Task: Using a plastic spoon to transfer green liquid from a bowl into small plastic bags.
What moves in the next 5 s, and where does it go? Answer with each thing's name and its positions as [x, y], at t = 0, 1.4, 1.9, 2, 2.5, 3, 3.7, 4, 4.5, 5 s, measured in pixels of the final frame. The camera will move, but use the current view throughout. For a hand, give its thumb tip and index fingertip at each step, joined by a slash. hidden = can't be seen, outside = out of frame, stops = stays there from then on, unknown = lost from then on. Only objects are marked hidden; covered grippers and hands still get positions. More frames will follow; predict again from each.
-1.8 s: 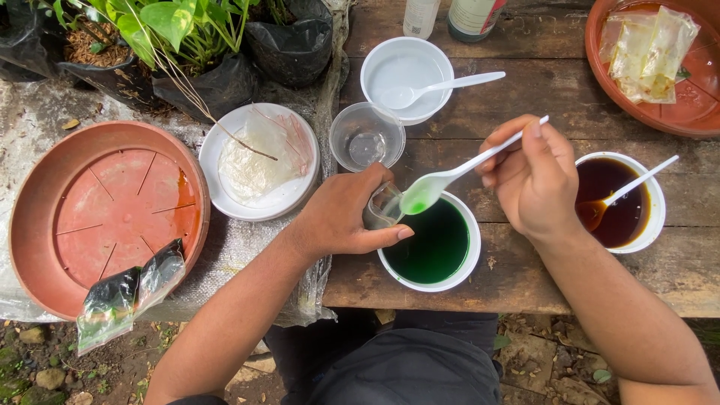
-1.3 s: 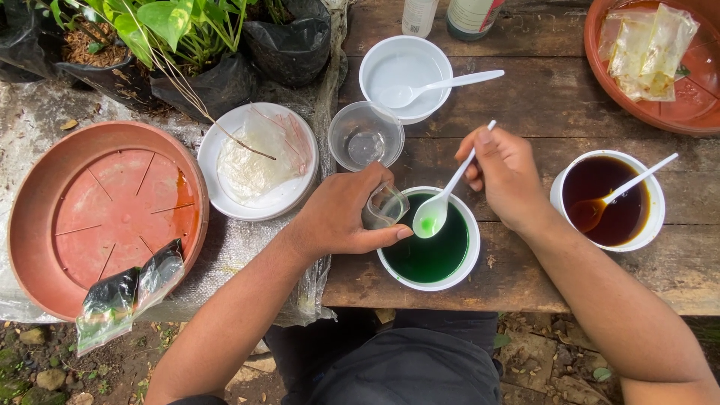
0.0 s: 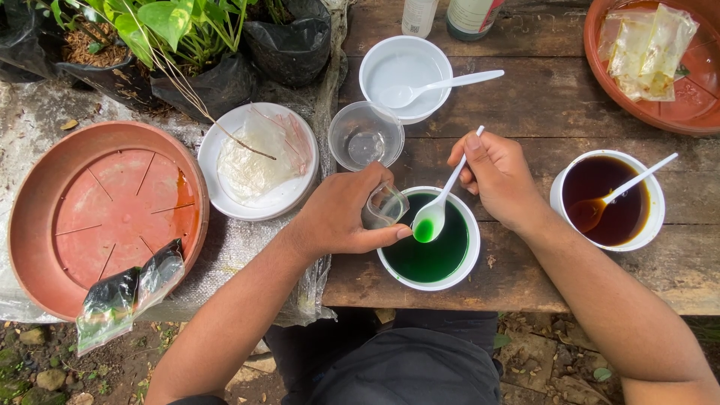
white plastic spoon: [446, 192] [444, 176] [432, 182] [430, 183] [432, 185] [465, 179] [455, 197] [453, 197] [446, 196] [446, 196]
right hand: [470, 134]/[451, 163] [513, 129]/[480, 150] [495, 149]/[462, 161] [490, 153]/[457, 165] [495, 158]/[459, 169] [525, 112]/[493, 142] [469, 133]/[455, 166] stops

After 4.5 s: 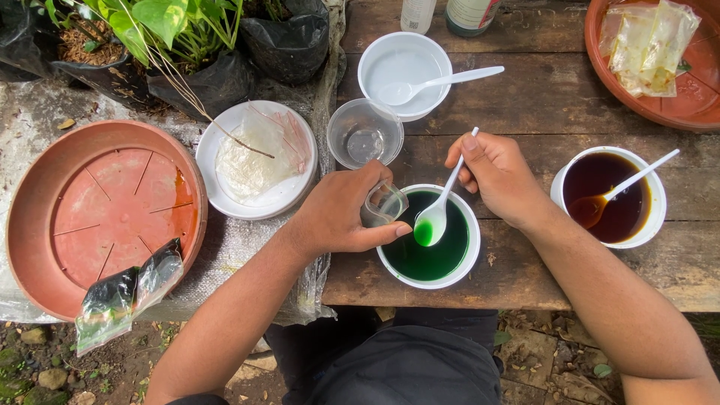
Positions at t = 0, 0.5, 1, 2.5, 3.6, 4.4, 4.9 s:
white plastic spoon: [446, 194] [445, 194] [446, 194] [453, 171] [432, 185] [462, 172] [458, 201]
right hand: [467, 134]/[449, 165] [468, 135]/[449, 165] [467, 134]/[450, 165] [525, 115]/[490, 136] [503, 157]/[461, 175] [533, 110]/[495, 137] [466, 133]/[456, 168]

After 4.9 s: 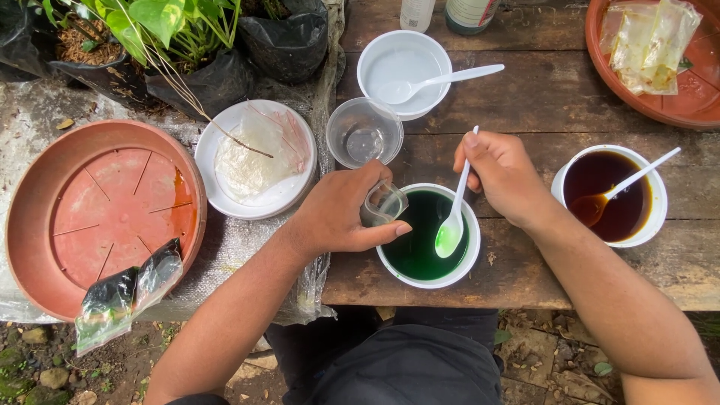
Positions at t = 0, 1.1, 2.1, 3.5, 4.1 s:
white plastic spoon: [458, 200] [444, 201] [447, 197] [433, 175] [433, 184]
right hand: [466, 132]/[456, 166] [460, 142]/[444, 174] [466, 138]/[449, 172] [498, 136]/[464, 151] [499, 161]/[459, 176]

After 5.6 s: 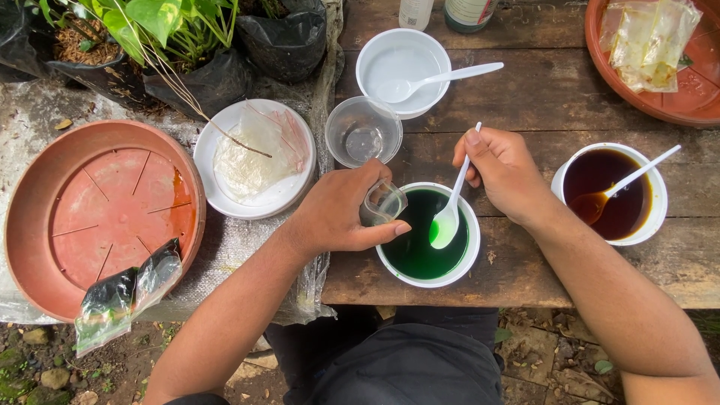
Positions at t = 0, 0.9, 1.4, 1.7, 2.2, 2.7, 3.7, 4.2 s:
white plastic spoon: [456, 194] [446, 190] [449, 189] [455, 190] [465, 177] [439, 171] [455, 166] [459, 192]
right hand: [469, 126]/[457, 161] [473, 129]/[448, 159] [476, 126]/[453, 157] [476, 128]/[458, 159] [517, 109]/[489, 143] [506, 128]/[473, 144] [524, 125]/[491, 141] [473, 129]/[462, 158]

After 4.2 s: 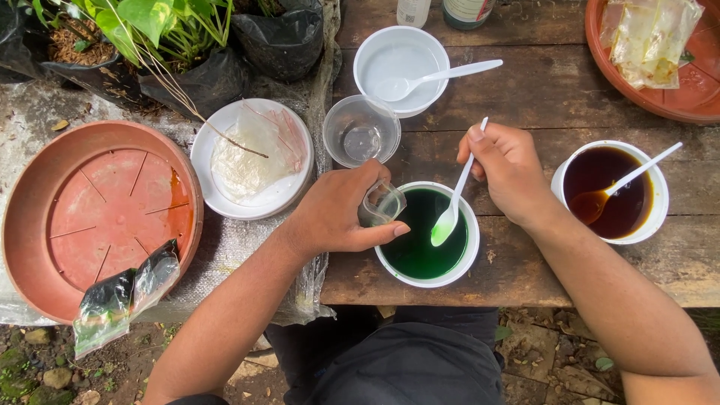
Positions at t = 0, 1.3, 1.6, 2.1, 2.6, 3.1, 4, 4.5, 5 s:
white plastic spoon: [458, 191] [457, 189] [461, 182] [451, 169] [432, 175] [424, 182] [448, 164] [454, 182] [452, 197]
small clear plastic bag: [381, 202] [382, 204] [381, 203] [378, 204] [378, 210] [381, 207] [372, 201] [311, 188] [360, 197]
left hand: [405, 230]/[385, 188] [407, 229]/[386, 187] [406, 229]/[385, 187] [407, 229]/[387, 186] [408, 228]/[389, 185] [405, 228]/[387, 186] [400, 225]/[383, 186] [311, 191]/[329, 166] [380, 215]/[369, 184]
right hand: [471, 127]/[461, 157] [480, 127]/[460, 155] [499, 119]/[474, 147] [517, 117]/[486, 135] [492, 137]/[457, 152] [484, 151]/[446, 163] [519, 117]/[481, 133] [500, 117]/[474, 145] [467, 134]/[453, 164]

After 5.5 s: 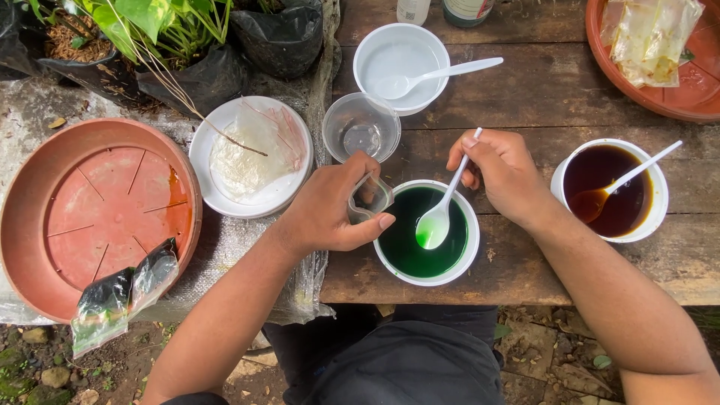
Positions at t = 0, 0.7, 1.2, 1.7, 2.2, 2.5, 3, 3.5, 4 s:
white plastic spoon: [448, 196] [453, 193] [466, 180] [444, 167] [424, 182] [419, 189] [466, 165] [453, 196] [446, 197]
right hand: [466, 136]/[451, 165] [471, 134]/[455, 164] [514, 113]/[487, 143] [510, 125]/[476, 141] [484, 156]/[448, 165] [471, 179]/[435, 193] [546, 99]/[501, 129] [471, 128]/[455, 167] [466, 133]/[449, 167]

